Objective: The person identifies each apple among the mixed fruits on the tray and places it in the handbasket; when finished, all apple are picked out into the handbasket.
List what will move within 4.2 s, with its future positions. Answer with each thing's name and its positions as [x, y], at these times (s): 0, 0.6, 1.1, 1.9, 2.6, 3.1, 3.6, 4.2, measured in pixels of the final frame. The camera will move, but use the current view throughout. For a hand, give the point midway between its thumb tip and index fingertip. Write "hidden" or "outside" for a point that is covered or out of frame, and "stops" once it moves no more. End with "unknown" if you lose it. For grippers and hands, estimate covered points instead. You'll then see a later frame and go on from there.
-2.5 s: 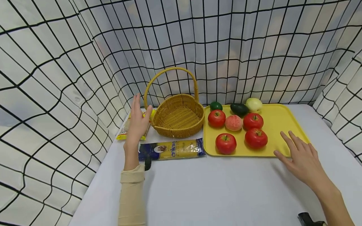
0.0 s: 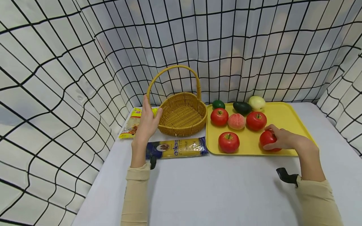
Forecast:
red apple: [270, 141] [274, 132] [265, 120] [220, 114] [170, 112] [172, 116] [169, 115] [171, 115]
right hand: [257, 138] [262, 132] [251, 119] [209, 115] [161, 110] [162, 111] [160, 112] [162, 108]

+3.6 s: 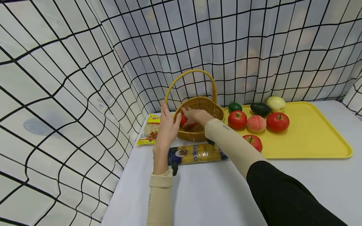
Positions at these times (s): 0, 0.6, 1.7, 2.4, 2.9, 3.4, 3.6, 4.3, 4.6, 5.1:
right hand: [176, 117] [178, 113] [251, 104] [283, 99] [287, 99] [282, 101] [280, 101] [268, 116] [266, 117] [263, 119]

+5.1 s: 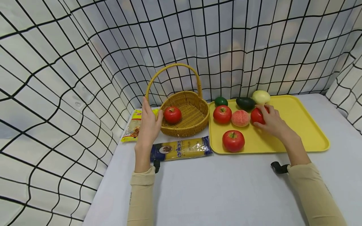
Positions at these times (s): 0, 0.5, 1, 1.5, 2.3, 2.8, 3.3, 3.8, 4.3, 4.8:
red apple: [259, 116] [259, 117] [261, 115] [263, 106] [278, 94] [278, 94] [275, 95] [270, 97] [221, 110] [185, 106]
right hand: [247, 114] [248, 116] [249, 115] [251, 105] [267, 97] [267, 98] [265, 98] [259, 100] [210, 109] [176, 108]

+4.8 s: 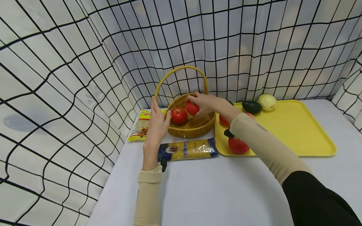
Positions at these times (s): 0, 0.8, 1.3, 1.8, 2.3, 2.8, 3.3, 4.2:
right hand: [184, 109] [184, 107] [183, 106] [197, 99] [226, 98] [248, 103] [265, 100] [277, 98]

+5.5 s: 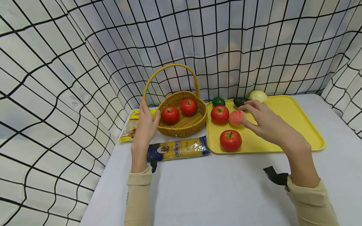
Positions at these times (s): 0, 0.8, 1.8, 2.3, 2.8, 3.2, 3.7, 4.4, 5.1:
red apple: [231, 141] [229, 141] [228, 141] [234, 130] [244, 111] [249, 103] [249, 100] [187, 100] [169, 101]
right hand: [231, 116] [213, 135] [212, 143] [219, 133] [227, 109] [234, 102] [236, 100] [174, 100] [159, 102]

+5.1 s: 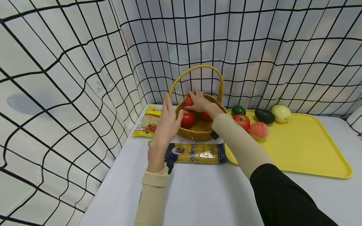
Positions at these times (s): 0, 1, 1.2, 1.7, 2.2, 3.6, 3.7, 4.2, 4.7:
red apple: [191, 102] [190, 109] stops
right hand: [179, 101] [181, 107] [187, 105] [208, 105] [250, 103] [260, 102] [253, 104] [228, 119] [228, 124]

